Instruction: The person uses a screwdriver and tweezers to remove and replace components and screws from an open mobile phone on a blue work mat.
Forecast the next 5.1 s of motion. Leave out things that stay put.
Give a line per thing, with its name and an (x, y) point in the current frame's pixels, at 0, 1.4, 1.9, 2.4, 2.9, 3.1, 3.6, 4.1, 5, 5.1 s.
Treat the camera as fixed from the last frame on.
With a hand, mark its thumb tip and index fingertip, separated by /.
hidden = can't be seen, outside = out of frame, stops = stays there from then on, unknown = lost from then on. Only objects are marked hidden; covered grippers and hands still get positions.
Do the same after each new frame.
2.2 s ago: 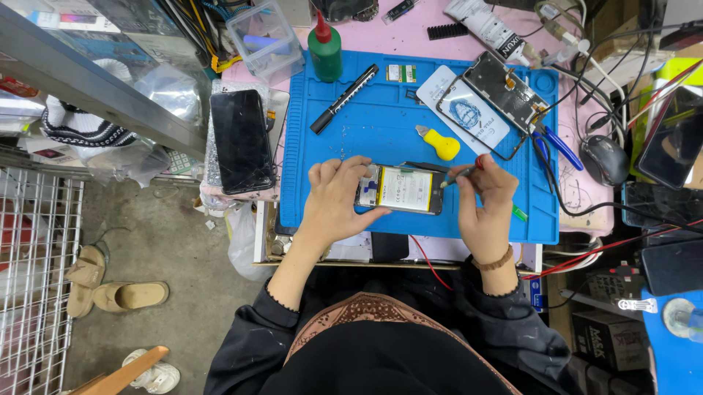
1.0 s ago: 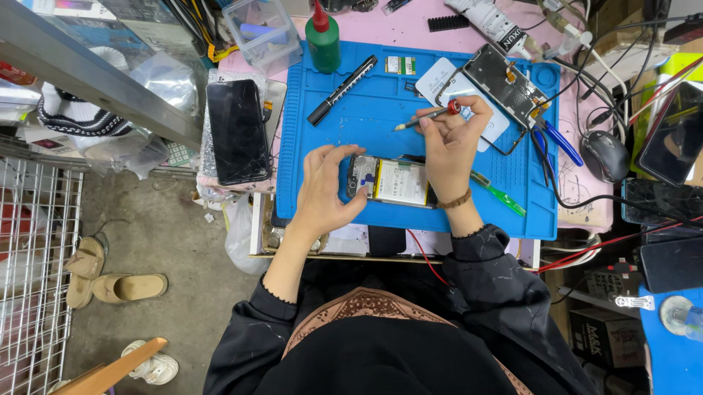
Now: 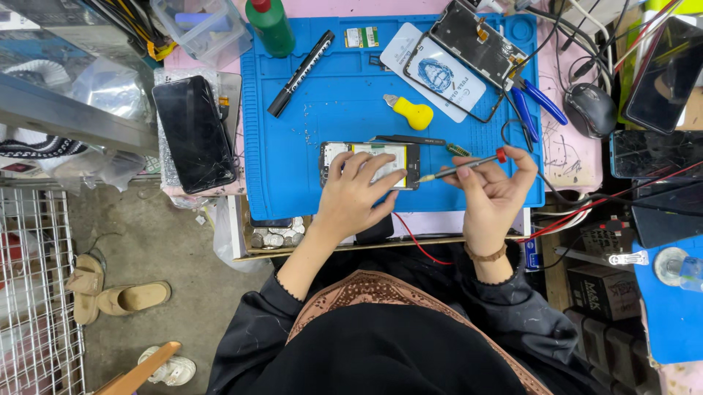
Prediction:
grey precision screwdriver with red cap: (464, 166) (453, 171) (431, 181) (420, 165) (419, 158) (425, 159) (427, 159) (428, 157) (438, 156) (436, 159)
left hand: (394, 194)/(401, 173) (395, 192)/(405, 173) (396, 193)/(405, 174) (395, 189)/(405, 170) (394, 184)/(405, 165) (395, 184)/(404, 163) (364, 187)/(372, 173) stops
right hand: (465, 170)/(501, 148) (452, 177)/(491, 156) (417, 183)/(435, 166) (416, 177)/(427, 157) (417, 170)/(429, 147) (414, 159)/(430, 139) (412, 168)/(429, 142) (423, 170)/(445, 144) (432, 162)/(462, 139) (430, 164)/(456, 141)

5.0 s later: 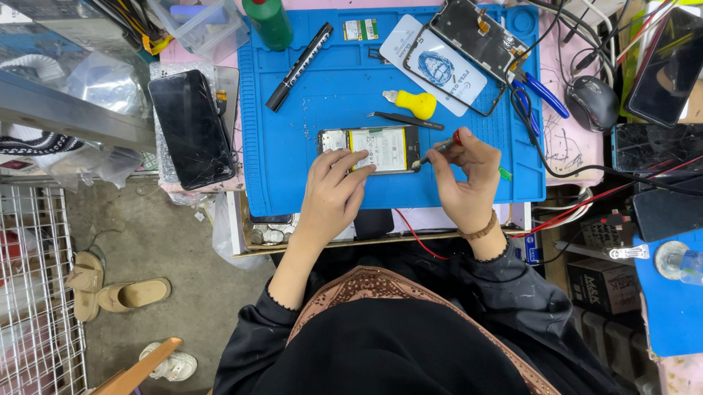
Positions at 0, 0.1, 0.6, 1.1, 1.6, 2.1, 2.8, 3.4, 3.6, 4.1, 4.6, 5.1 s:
grey precision screwdriver with red cap: (438, 150) (436, 153) (426, 160) (432, 160) (431, 161) (426, 159) (447, 152) (423, 160) (423, 161) (416, 174) (418, 153) (377, 153)
left hand: (361, 183)/(371, 168) (361, 183)/(371, 168) (361, 183)/(370, 170) (297, 151)/(300, 138) (311, 148)/(309, 141) (305, 139)/(301, 135) (318, 145)/(304, 133) (348, 177)/(329, 162) (349, 178)/(329, 166) (346, 170)/(325, 174) (348, 176)/(327, 161) (335, 176)/(331, 169)
right hand: (432, 157)/(463, 133) (430, 158)/(457, 135) (414, 164)/(429, 140) (417, 164)/(446, 142) (424, 171)/(447, 154) (424, 168)/(442, 146) (436, 162)/(477, 140) (414, 170)/(471, 141) (414, 169)/(470, 144) (403, 178)/(461, 169) (407, 162)/(459, 143) (375, 164)/(398, 134)

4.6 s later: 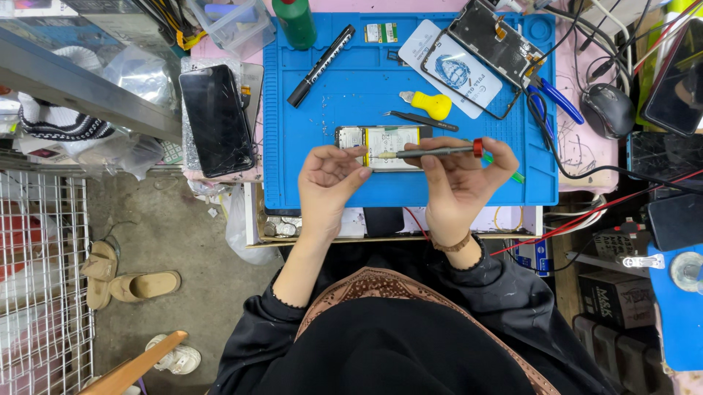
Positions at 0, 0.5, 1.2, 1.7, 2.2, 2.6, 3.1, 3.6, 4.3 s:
grey precision screwdriver with red cap: (435, 151) (394, 150) (373, 155) (369, 156) (355, 146) (361, 140) (361, 153) (372, 151) (387, 142)
left hand: (365, 172)/(346, 156) (351, 172)/(348, 165) (351, 172)/(349, 167) (341, 164)/(339, 157) (329, 136)/(329, 128) (329, 133)/(327, 130) (331, 129)/(327, 127) (334, 141)/(303, 120) (337, 153)/(303, 134)
right hand: (424, 160)/(477, 142) (391, 162)/(416, 133) (372, 166)/(376, 141) (358, 163)/(363, 142) (360, 170)/(361, 146) (364, 163)/(367, 136) (365, 167)/(371, 149) (360, 161)/(371, 136) (377, 148)/(405, 123)

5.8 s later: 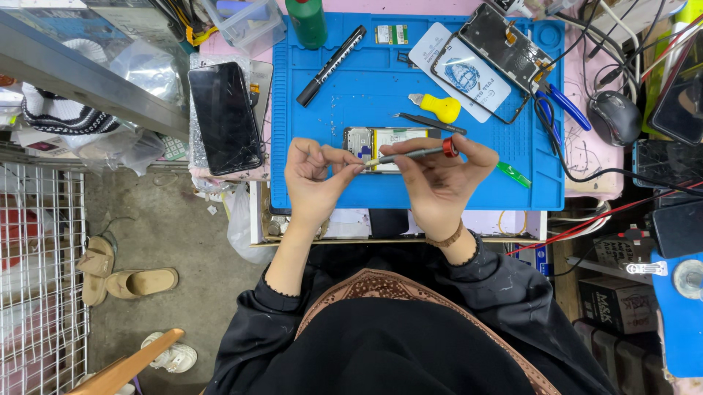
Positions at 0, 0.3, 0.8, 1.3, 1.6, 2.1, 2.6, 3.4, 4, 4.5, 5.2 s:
grey precision screwdriver with red cap: (412, 154) (408, 143) (382, 112) (366, 111) (360, 111) (339, 101) (337, 113) (337, 119) (353, 124) (426, 115) (420, 115)
left hand: (357, 165)/(321, 156) (360, 166)/(328, 144) (345, 165)/(341, 153) (349, 164)/(349, 152) (349, 164)/(349, 151) (344, 159)/(342, 146) (342, 135)/(340, 125) (352, 164)/(338, 127) (352, 165)/(316, 115) (327, 124)/(323, 112) (343, 125)/(336, 122)
right hand: (400, 161)/(451, 136) (397, 154)/(446, 123) (370, 129)/(400, 94) (357, 127)/(379, 91) (352, 128)/(367, 91) (337, 123)/(339, 92) (341, 127)/(338, 102) (344, 131)/(336, 105) (343, 130)/(356, 106) (420, 111)/(460, 88) (412, 117)/(435, 97)

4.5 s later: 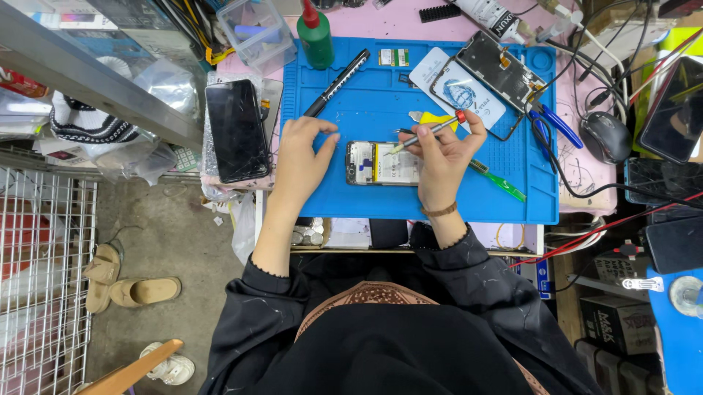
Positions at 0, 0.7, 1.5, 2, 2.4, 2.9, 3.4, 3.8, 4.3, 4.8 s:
grey precision screwdriver with red cap: (428, 132) (423, 132) (421, 147) (422, 147) (418, 156) (419, 157) (430, 150) (433, 143) (404, 136) (399, 136)
left hand: (335, 138)/(332, 127) (350, 139)/(344, 136) (350, 146)/(359, 149) (354, 145)/(361, 148) (353, 142)/(361, 145) (356, 145)/(364, 148) (367, 155)/(375, 156) (364, 157)/(368, 152) (369, 182)/(371, 170) (369, 183)/(371, 171)
right hand: (423, 128)/(461, 108) (415, 134)/(437, 115) (421, 147)/(435, 138) (422, 148)/(435, 140) (411, 157)/(429, 150) (412, 160)/(430, 153) (417, 153)/(471, 129) (419, 146)/(470, 126) (394, 143)/(421, 113) (389, 144)/(411, 115)

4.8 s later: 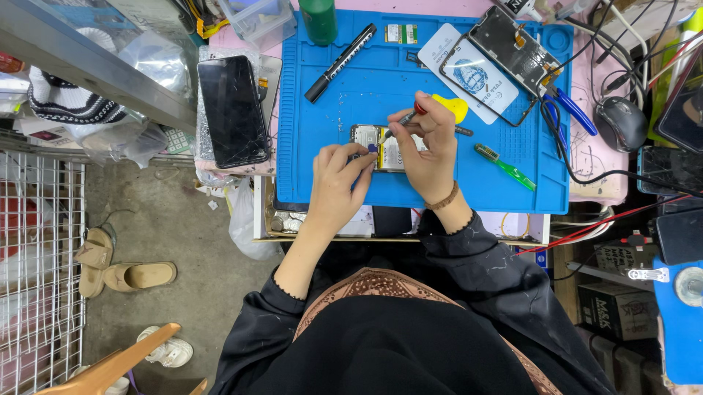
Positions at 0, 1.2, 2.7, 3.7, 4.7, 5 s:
grey precision screwdriver with red cap: (404, 120) (377, 111) (380, 122) (418, 119) (434, 144) (420, 144)
left hand: (371, 169)/(374, 156) (376, 134)/(370, 126) (334, 135)/(337, 125) (357, 127)/(353, 123) (363, 157)/(350, 146) (364, 154)/(348, 145)
right hand: (393, 128)/(418, 96) (379, 130)/(374, 104) (377, 139)/(377, 109) (405, 134)/(443, 98) (414, 156)/(483, 123) (405, 156)/(462, 122)

